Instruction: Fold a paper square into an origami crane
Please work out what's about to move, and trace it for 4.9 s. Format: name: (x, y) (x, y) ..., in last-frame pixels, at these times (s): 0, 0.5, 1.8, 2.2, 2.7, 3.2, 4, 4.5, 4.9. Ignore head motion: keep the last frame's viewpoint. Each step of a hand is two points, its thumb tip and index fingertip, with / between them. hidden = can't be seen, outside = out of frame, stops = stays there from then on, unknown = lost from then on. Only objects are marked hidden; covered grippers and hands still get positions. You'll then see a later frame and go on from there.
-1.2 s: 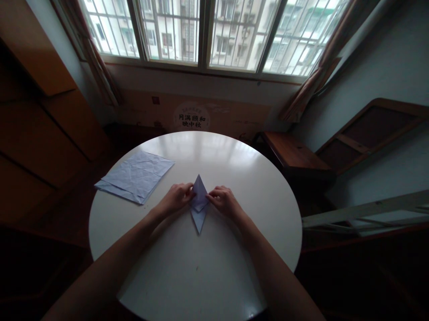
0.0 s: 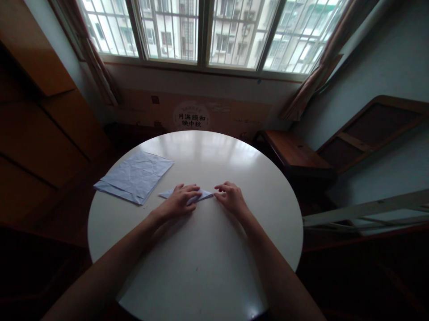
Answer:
folded lavender origami paper: (195, 197) (196, 198) (198, 191) (200, 189) (201, 189) (199, 193) (201, 198) (204, 200) (199, 196)
left hand: (194, 205)/(203, 195) (199, 204)/(206, 190) (195, 197)/(200, 191) (191, 197)/(203, 193) (198, 200)/(199, 192) (194, 193)/(194, 171) (196, 199)/(199, 193) (200, 205)/(203, 197) (197, 203)/(199, 191)
right hand: (216, 193)/(214, 190) (218, 193)/(212, 192) (210, 196)/(208, 184) (210, 197)/(206, 188) (207, 198)/(205, 188) (205, 200)/(204, 180) (209, 199)/(202, 193) (210, 197)/(206, 194) (206, 202)/(201, 201)

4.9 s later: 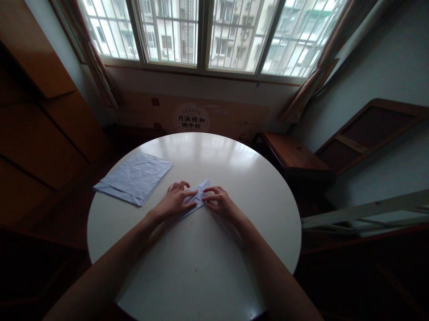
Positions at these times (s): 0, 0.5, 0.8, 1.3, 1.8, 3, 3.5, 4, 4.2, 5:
folded lavender origami paper: (198, 197) (199, 197) (203, 206) (202, 194) (201, 195) (202, 196) (202, 195) (202, 193) stops
left hand: (196, 204)/(198, 192) (196, 202)/(203, 199) (200, 219)/(205, 210) (197, 203)/(202, 203) (199, 204)/(201, 204) (199, 205)/(204, 197) (199, 202)/(202, 202) stops
right hand: (205, 203)/(200, 202) (203, 206)/(199, 201) (210, 199)/(203, 198) (227, 185)/(219, 182) (203, 206)/(202, 203) (204, 205)/(202, 194) (206, 200)/(203, 198) (202, 203)/(200, 202) stops

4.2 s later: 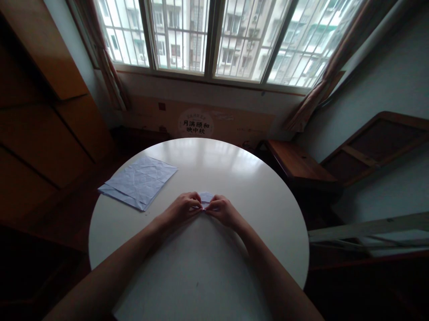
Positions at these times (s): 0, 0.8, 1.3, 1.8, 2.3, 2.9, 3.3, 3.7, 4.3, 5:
left hand: (202, 211)/(203, 212) (204, 209)/(202, 211) (203, 205)/(208, 199) (204, 205)/(202, 208) (203, 204)/(198, 206) (202, 203)/(197, 206) (200, 205)/(201, 205) (198, 211)/(205, 212) (199, 207)/(205, 198) (202, 210)/(207, 199)
right hand: (206, 212)/(205, 212) (205, 209)/(205, 210) (207, 206)/(207, 208) (206, 205)/(209, 208) (206, 204)/(210, 207) (207, 204)/(211, 207) (207, 203)/(211, 205) (208, 203)/(210, 203) (209, 203)/(207, 197) (208, 205)/(203, 201)

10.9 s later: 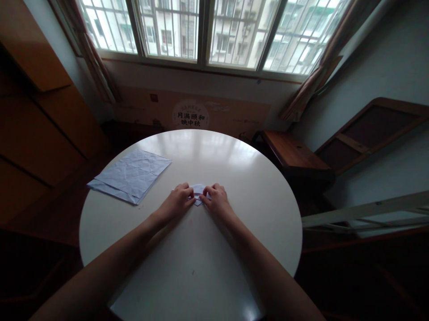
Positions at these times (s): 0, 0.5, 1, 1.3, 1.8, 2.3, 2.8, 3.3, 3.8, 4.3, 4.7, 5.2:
right hand: (200, 196)/(202, 196) (201, 197)/(204, 197) (201, 201)/(202, 199) (201, 200)/(201, 199) (202, 197)/(204, 198) (201, 196)/(204, 198) (200, 196)/(204, 199) (201, 195)/(204, 197) (206, 198)/(211, 196) (201, 205)/(195, 202) (202, 206)/(202, 204) (204, 203)/(204, 204)

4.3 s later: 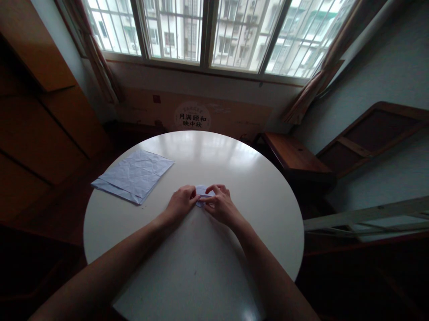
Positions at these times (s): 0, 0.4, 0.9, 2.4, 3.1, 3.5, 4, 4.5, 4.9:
left hand: (199, 196)/(195, 200) (199, 196)/(196, 200) (197, 197)/(198, 198) (198, 204)/(202, 206) (201, 204)/(203, 207) (198, 202)/(195, 208) (192, 200)/(190, 201) (200, 202)/(202, 195) (198, 207)/(203, 196)
right hand: (203, 206)/(197, 202) (204, 206)/(204, 205) (206, 204)/(206, 205) (207, 202)/(207, 206) (202, 204)/(201, 202) (209, 202)/(210, 206) (212, 197)/(210, 197) (214, 199)/(203, 195) (212, 201)/(203, 196)

